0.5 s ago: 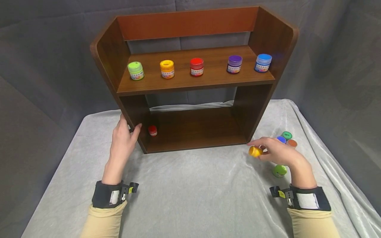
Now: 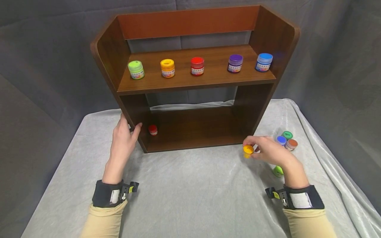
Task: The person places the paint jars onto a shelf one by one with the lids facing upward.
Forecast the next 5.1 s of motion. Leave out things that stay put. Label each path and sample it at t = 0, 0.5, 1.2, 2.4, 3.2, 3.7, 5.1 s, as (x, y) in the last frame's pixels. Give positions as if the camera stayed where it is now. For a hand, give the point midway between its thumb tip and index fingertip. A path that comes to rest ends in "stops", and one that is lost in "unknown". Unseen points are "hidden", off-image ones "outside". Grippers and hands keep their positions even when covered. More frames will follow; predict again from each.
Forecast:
small yellow paint jar: (248, 151) (240, 153) (238, 155) (236, 152) (234, 151) (230, 144) (202, 134)
right hand: (244, 151) (237, 152) (233, 149) (231, 150) (231, 150) (227, 145) (201, 135)

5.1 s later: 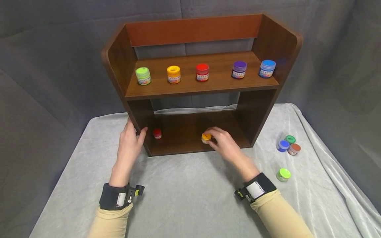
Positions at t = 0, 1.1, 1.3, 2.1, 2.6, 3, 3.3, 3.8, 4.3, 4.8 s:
small yellow paint jar: (206, 138) (197, 135) (197, 135) (191, 133) (184, 132) (179, 131) (177, 130) stops
right hand: (204, 138) (196, 135) (196, 135) (190, 133) (184, 132) (179, 131) (178, 131) stops

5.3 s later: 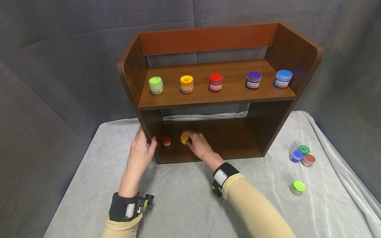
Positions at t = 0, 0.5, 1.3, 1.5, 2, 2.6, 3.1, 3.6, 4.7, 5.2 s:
small light green paint jar: (298, 187) (298, 187) (298, 187) (298, 187) (298, 187) (298, 187) (298, 187) (297, 186) (289, 176) (279, 169)
right hand: (185, 137) (190, 132) (207, 132) (215, 134) (236, 140) (265, 151) (278, 167) (287, 183) (283, 175) (273, 166)

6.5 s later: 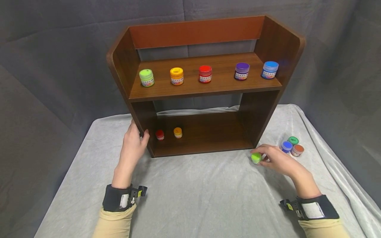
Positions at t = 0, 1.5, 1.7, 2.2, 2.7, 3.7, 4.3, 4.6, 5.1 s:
small light green paint jar: (256, 158) (256, 159) (256, 159) (255, 156) (252, 153) (245, 145) (233, 141) (229, 140) (223, 138)
right hand: (252, 157) (254, 159) (254, 159) (253, 156) (250, 153) (243, 146) (232, 141) (228, 140) (222, 138)

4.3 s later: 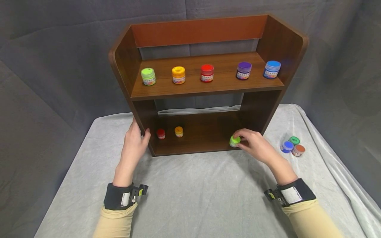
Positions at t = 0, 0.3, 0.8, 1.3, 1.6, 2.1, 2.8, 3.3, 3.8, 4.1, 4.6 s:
small light green paint jar: (235, 141) (230, 139) (225, 137) (218, 136) (214, 135) (208, 133) (200, 131) (195, 129) stops
right hand: (233, 141) (229, 140) (223, 137) (217, 135) (213, 135) (207, 133) (200, 131) (196, 130) stops

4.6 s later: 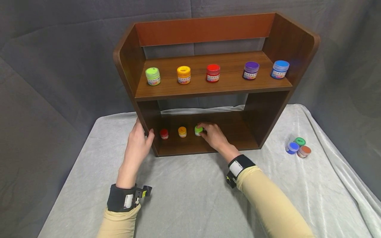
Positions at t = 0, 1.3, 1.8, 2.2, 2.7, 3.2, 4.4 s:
right hand: (199, 130) (201, 128) (208, 125) (216, 128) (233, 136) (257, 140) (288, 142)

